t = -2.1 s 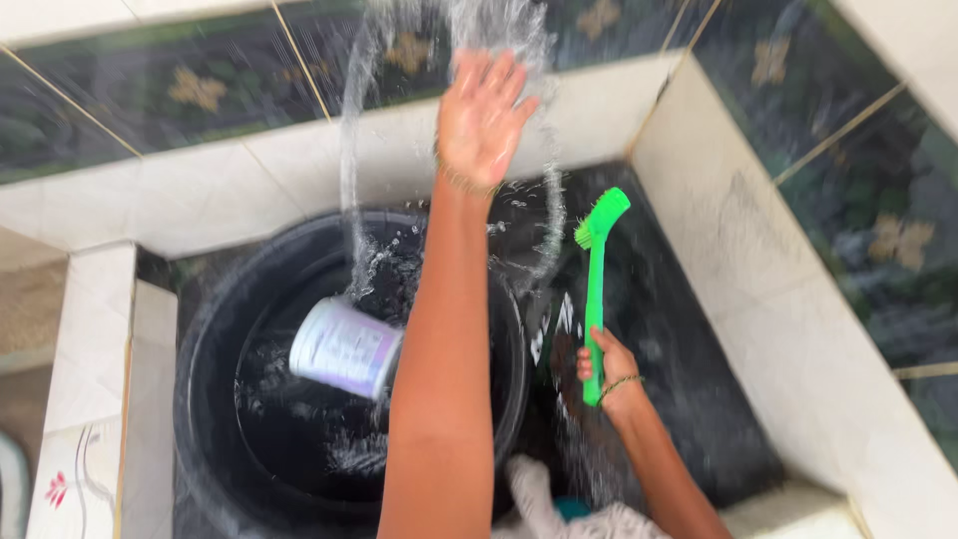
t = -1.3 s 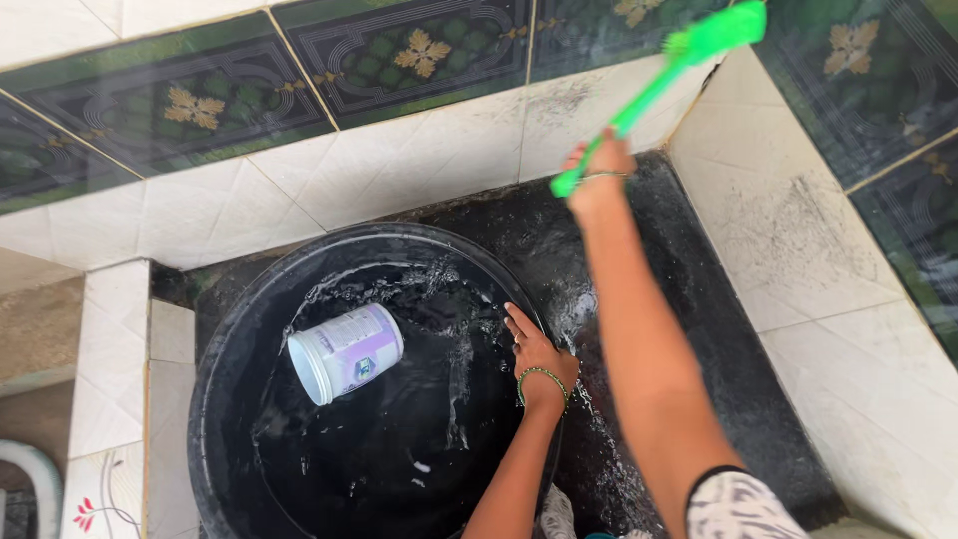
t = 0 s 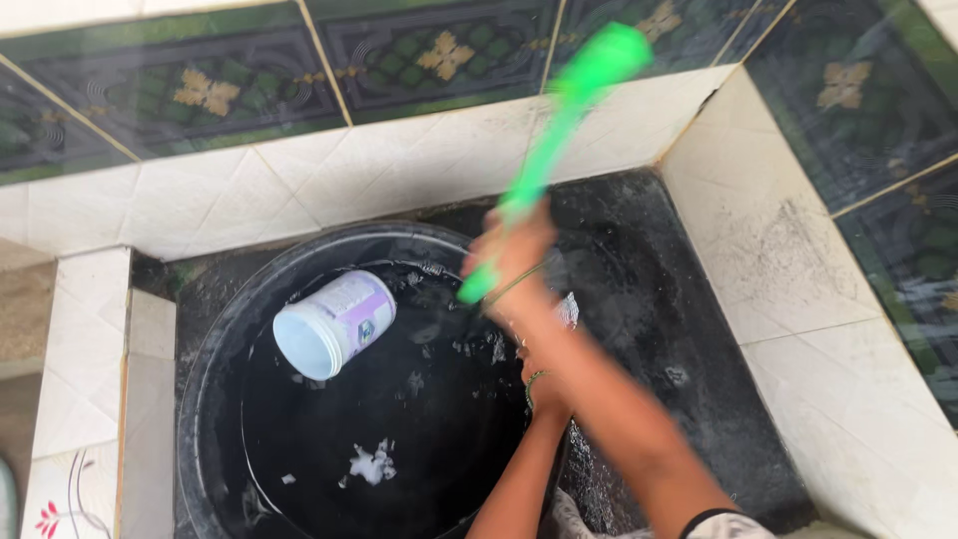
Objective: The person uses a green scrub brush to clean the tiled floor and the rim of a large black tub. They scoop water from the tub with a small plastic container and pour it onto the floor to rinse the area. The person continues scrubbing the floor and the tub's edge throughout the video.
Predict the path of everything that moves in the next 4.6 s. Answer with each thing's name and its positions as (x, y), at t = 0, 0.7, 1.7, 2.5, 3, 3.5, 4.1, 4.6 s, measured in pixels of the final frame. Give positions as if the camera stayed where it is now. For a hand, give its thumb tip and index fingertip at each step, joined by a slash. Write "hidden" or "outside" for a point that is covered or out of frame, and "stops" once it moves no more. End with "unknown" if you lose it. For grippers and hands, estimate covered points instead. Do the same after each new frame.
green long-handled scrub brush: (551, 147) (478, 107) (672, 67) (641, 272) (625, 375) (637, 387) (634, 408) (601, 356)
left hand: (570, 346)/(511, 308) (567, 363)/(510, 317) (561, 363)/(506, 315) (499, 361)/(511, 362) (470, 157)/(502, 120) (469, 325)/(476, 324) (497, 378)/(502, 379) (573, 426)/(531, 371)
right hand: (524, 212)/(503, 226) (434, 200)/(472, 162) (623, 116)/(645, 106) (653, 346)/(652, 319) (644, 453)/(646, 422) (640, 452)/(645, 427) (673, 470)/(670, 435) (569, 379)/(557, 339)

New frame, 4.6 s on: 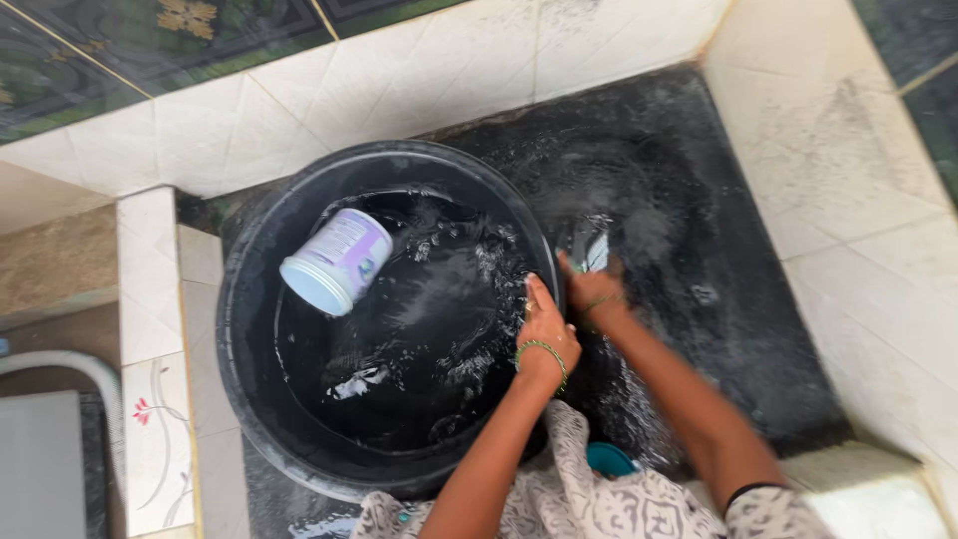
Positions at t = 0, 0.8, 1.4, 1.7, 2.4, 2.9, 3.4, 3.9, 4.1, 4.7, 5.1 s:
green long-handled scrub brush: (610, 264) (556, 181) (579, 298) (694, 244) (814, 407) (814, 415) (893, 452) (907, 380) (836, 382) (834, 415) (952, 465)
right hand: (578, 289)/(566, 249) (583, 247)/(596, 208) (610, 342)/(604, 303) (708, 314)/(724, 284) (823, 485)/(853, 452) (821, 515)/(828, 482) outside (924, 497)/(951, 475) (855, 449)/(877, 432) (855, 481)/(874, 464) outside

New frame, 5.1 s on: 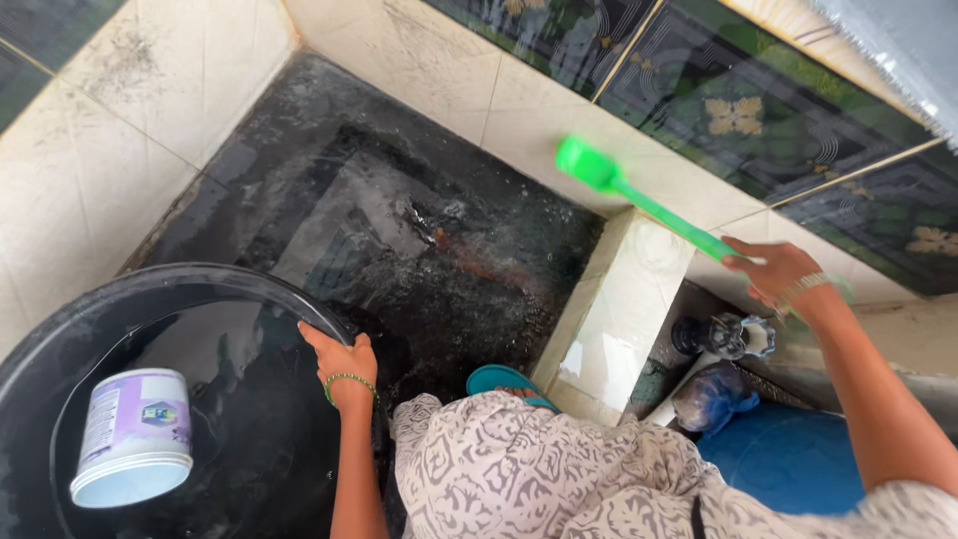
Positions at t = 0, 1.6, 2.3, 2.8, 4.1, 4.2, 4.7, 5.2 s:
green long-handled scrub brush: (659, 213) (692, 181) (659, 82) (592, 164) (523, 81) (526, 147) (687, 169) (725, 123)
left hand: (366, 338)/(295, 326) (362, 341)/(293, 325) (309, 339)/(301, 340) (393, 238)/(404, 216) (357, 315)/(303, 312) (356, 316)/(301, 313) (347, 327)/(290, 327) (348, 325)/(290, 324)
right hand: (731, 265)/(730, 245) (772, 246)/(775, 214) (715, 180)/(720, 158) (653, 233)/(658, 210) (575, 147)/(579, 125) (570, 179)/(575, 161) (752, 262)/(758, 237) (808, 250)/(822, 216)

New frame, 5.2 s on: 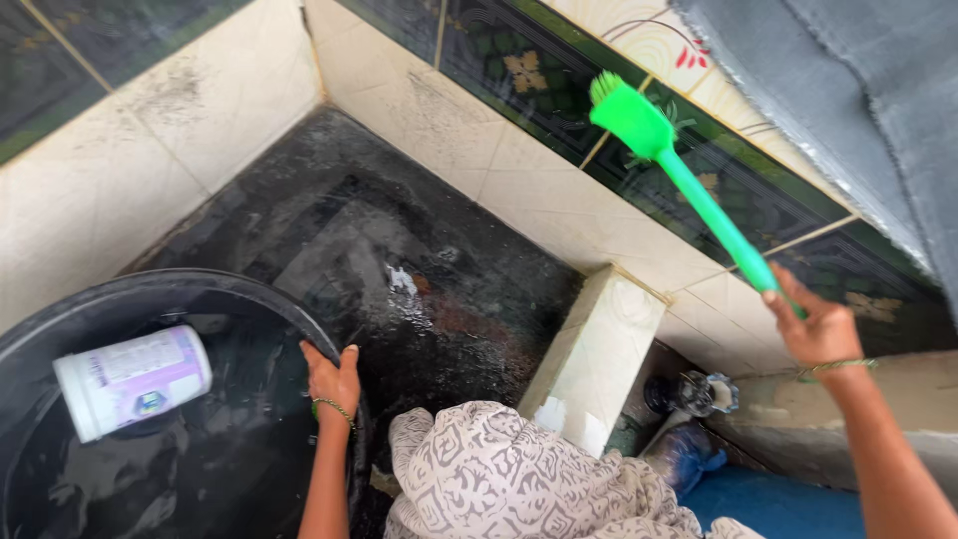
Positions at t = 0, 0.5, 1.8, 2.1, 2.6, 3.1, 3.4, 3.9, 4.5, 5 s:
green long-handled scrub brush: (693, 192) (633, 208) (552, 99) (501, 208) (464, 138) (501, 80) (504, 240) (479, 174) (452, 284) (431, 263)
left hand: (354, 345)/(300, 342) (360, 348)/(310, 344) (358, 337)/(312, 336) (359, 343)/(311, 342) (359, 340)/(312, 341) (353, 341)/(309, 344) (353, 337)/(310, 340) (355, 341)/(314, 341) (276, 437)/(288, 416) (315, 223)/(334, 191)
right hand: (766, 301)/(776, 273) (693, 291)/(700, 266) (588, 171)/(588, 158) (534, 228)/(538, 221) (507, 180)/(509, 183) (542, 150)/(541, 151) (530, 252)/(531, 262) (513, 215)/(518, 221) (493, 319)/(494, 303) (481, 303)/(481, 281)

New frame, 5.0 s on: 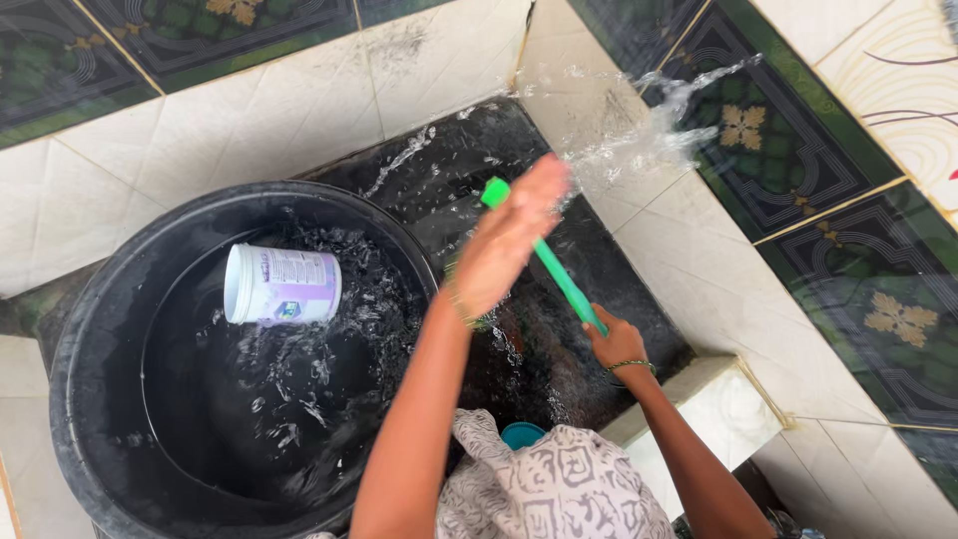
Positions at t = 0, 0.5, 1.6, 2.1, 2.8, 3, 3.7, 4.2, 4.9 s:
green long-handled scrub brush: (554, 268) (633, 275) (623, 175) (648, 252) (690, 233) (628, 221) (600, 258) (404, 110) (399, 85)
left hand: (515, 202)/(537, 177) (409, 300)/(408, 305) (469, 313)/(428, 291) (469, 313)/(428, 293) (468, 313)/(427, 289) (468, 314)/(426, 288) (473, 308)/(431, 281) (480, 315)/(451, 301) (499, 335)/(453, 312)
right hand: (587, 328)/(594, 307) (639, 328)/(651, 306) (626, 256)/(635, 271) (638, 320)/(645, 329) (686, 319)/(680, 330) (640, 282)/(643, 290) (609, 297)/(607, 294) (384, 121)/(383, 138) (337, 149)/(336, 152)

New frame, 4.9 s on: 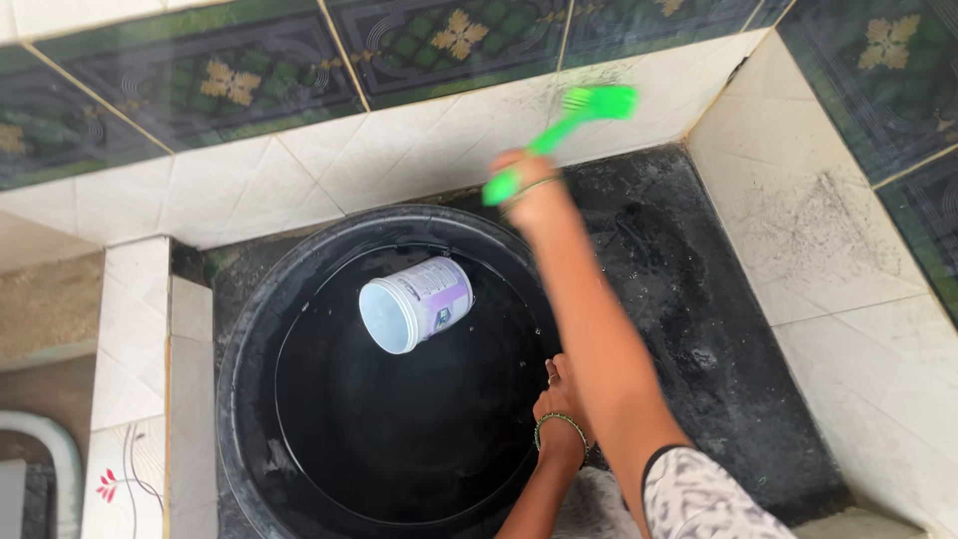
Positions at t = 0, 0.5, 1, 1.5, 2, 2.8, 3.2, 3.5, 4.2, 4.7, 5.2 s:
green long-handled scrub brush: (551, 139) (571, 163) (540, 158) (508, 149) (483, 162) (498, 147) (523, 143) (538, 142) (547, 149) (505, 169) (495, 157)
left hand: (597, 407)/(550, 369) (594, 392)/(560, 377) (597, 401)/(562, 378) (599, 390)/(541, 351) (596, 382)/(539, 341) (593, 390)/(544, 338) (588, 389)/(540, 338) stops
right hand: (476, 192)/(474, 194) (505, 183)/(504, 189) (488, 185)/(498, 188) (459, 202)/(467, 200) (441, 210)/(448, 208) (456, 200)/(467, 202) (483, 185)/(494, 184) (491, 192)/(504, 189) (487, 182)/(493, 181) (480, 211)/(491, 208) (455, 214)/(462, 213)

